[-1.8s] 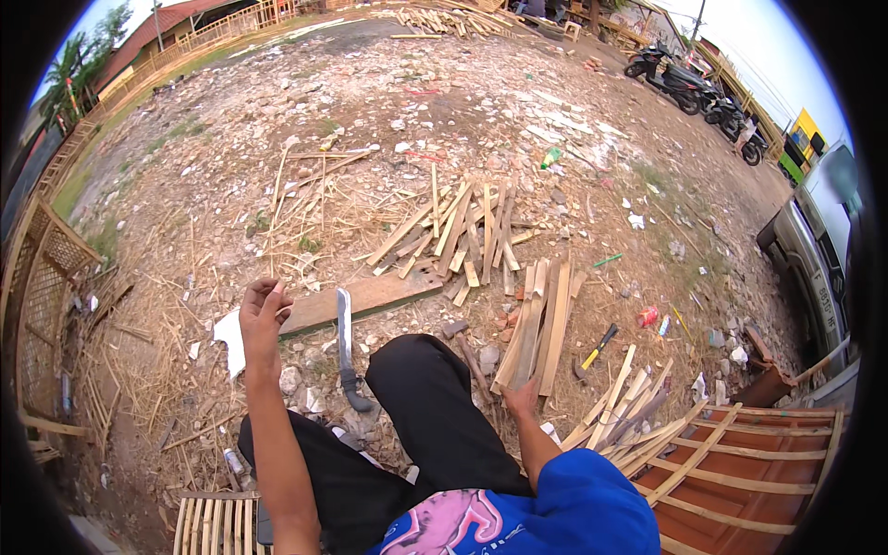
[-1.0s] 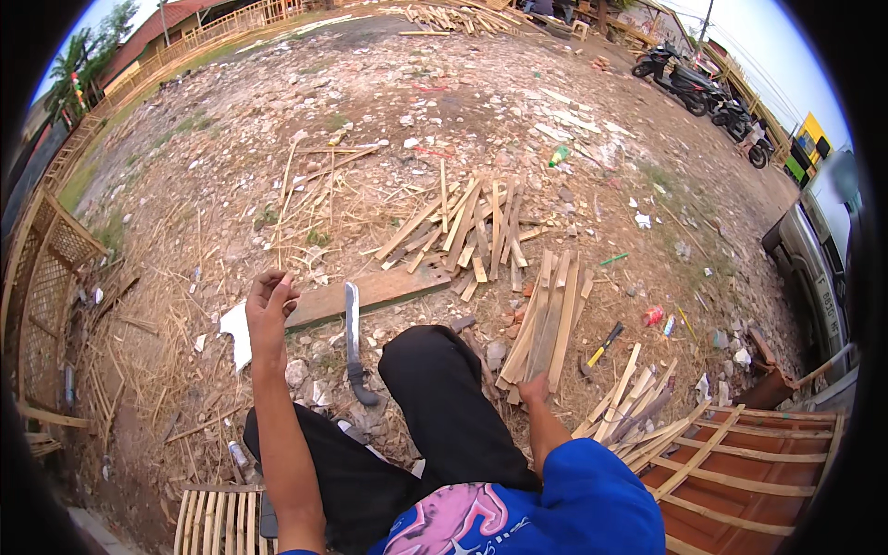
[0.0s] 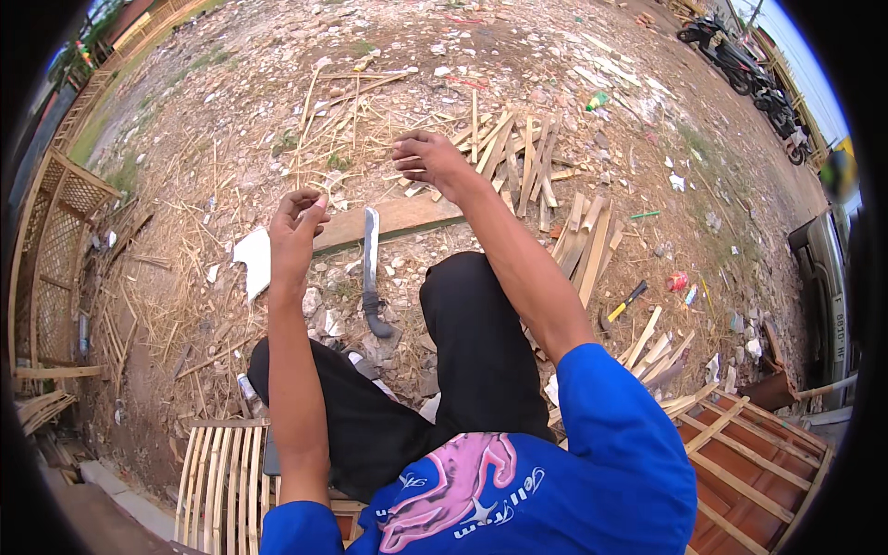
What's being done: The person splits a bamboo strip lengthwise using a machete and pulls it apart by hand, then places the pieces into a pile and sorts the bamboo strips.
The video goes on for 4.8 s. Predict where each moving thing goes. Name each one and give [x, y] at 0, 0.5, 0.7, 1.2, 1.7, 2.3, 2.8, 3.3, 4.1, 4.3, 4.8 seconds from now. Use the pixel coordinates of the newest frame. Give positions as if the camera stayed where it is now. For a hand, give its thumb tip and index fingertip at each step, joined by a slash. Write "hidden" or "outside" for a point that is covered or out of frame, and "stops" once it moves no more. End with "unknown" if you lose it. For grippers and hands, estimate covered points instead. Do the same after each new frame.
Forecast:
left hand: [322, 200]/[317, 195] [331, 207]/[324, 200] [348, 208]/[330, 186] [320, 200]/[314, 189] [302, 196]/[312, 193] [308, 206]/[304, 194] [299, 209]/[302, 201] [310, 204]/[307, 195] [300, 202]/[311, 197] [307, 202]/[312, 194] [322, 207]/[310, 195]
right hand: [399, 144]/[397, 145] [393, 116]/[374, 125] [405, 125]/[375, 136] [394, 135]/[351, 144] [391, 140]/[348, 150] [384, 146]/[345, 155] [384, 148]/[342, 159] [383, 147]/[345, 155] [386, 146]/[350, 155] [386, 146]/[348, 156] [379, 147]/[343, 159]

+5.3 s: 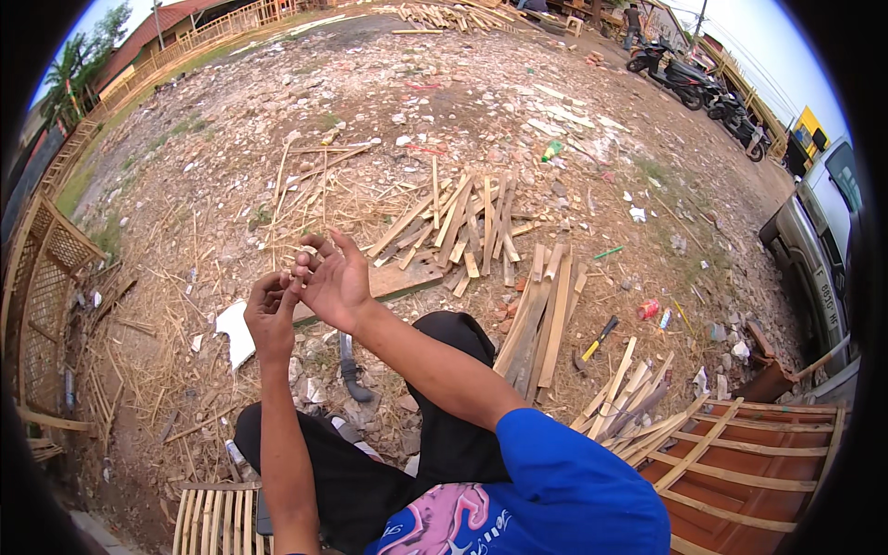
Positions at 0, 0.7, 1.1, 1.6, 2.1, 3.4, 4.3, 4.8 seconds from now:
left hand: [296, 284]/[284, 274] [291, 294]/[278, 278] [219, 300]/[218, 287] [233, 289]/[233, 278] [237, 295]/[235, 284] [425, 239]/[403, 232] [445, 225]/[430, 219] [322, 257]/[319, 248]
right hand: [335, 229]/[307, 240] [331, 253]/[331, 244] [519, 369]/[551, 364] [502, 363]/[545, 346] [497, 341]/[526, 317] [481, 240]/[500, 254] [499, 221]/[514, 221] [478, 296]/[485, 290]

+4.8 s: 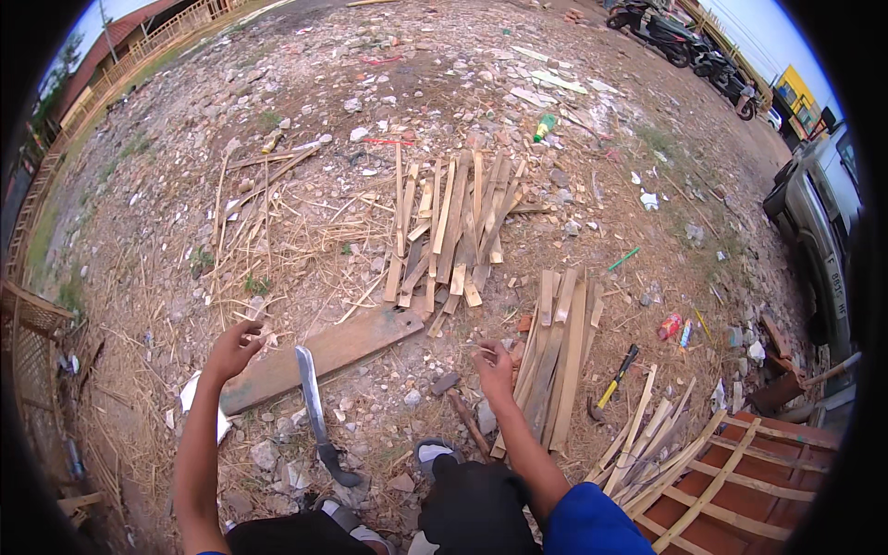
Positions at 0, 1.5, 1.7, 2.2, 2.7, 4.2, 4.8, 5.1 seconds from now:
left hand: [261, 343]/[258, 327] [319, 496]/[299, 464] [320, 494]/[300, 464] [328, 490]/[308, 462] [327, 489]/[309, 455] [244, 493]/[218, 457] [251, 472]/[227, 436] [257, 468]/[234, 433]
right hand: [472, 360]/[480, 348] [299, 475]/[300, 448] [300, 495]/[293, 466] [309, 491]/[302, 458] [316, 490]/[300, 457] [428, 454]/[432, 443] [414, 437]/[420, 427] [402, 352]/[412, 337]

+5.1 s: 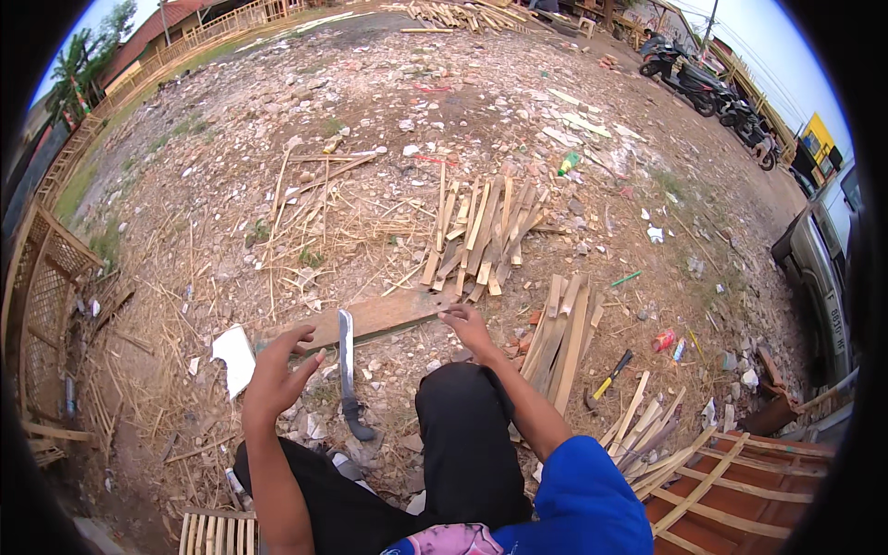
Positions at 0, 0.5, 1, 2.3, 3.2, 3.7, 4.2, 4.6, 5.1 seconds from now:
left hand: [320, 360]/[308, 330] [334, 373]/[323, 344] [332, 382]/[323, 350] [355, 374]/[345, 349] [357, 380]/[346, 352] [355, 383]/[343, 352] [370, 386]/[351, 350] [366, 376]/[353, 346] [364, 378]/[352, 354]
right hand: [441, 315]/[449, 309] [363, 406]/[354, 374] [341, 399]/[332, 359] [369, 310]/[370, 309] [368, 317]/[368, 313] [360, 320]/[361, 317] [332, 342]/[333, 341] stops

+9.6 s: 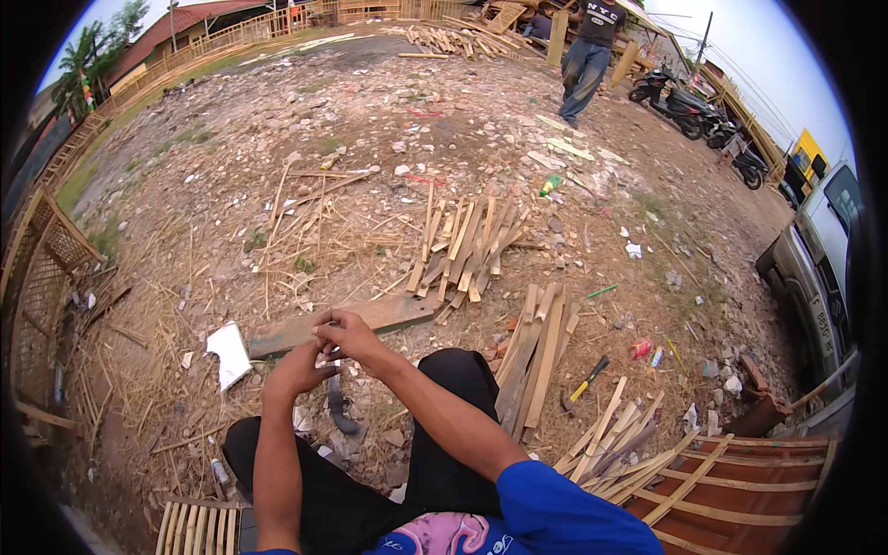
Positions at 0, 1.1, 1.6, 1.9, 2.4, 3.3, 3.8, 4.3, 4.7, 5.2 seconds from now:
left hand: [339, 373]/[328, 351] [346, 368]/[334, 341] [341, 368]/[331, 344] [344, 367]/[333, 344] [346, 367]/[333, 345] [302, 341]/[291, 324] unknown
right hand: [316, 328]/[316, 330] [315, 328]/[314, 328] [313, 330]/[313, 330] [313, 330]/[313, 330] [314, 332]/[315, 329] [329, 318]/[330, 315] [345, 329]/[346, 310] [353, 339]/[351, 318] [345, 340]/[341, 318] [347, 352]/[342, 328]

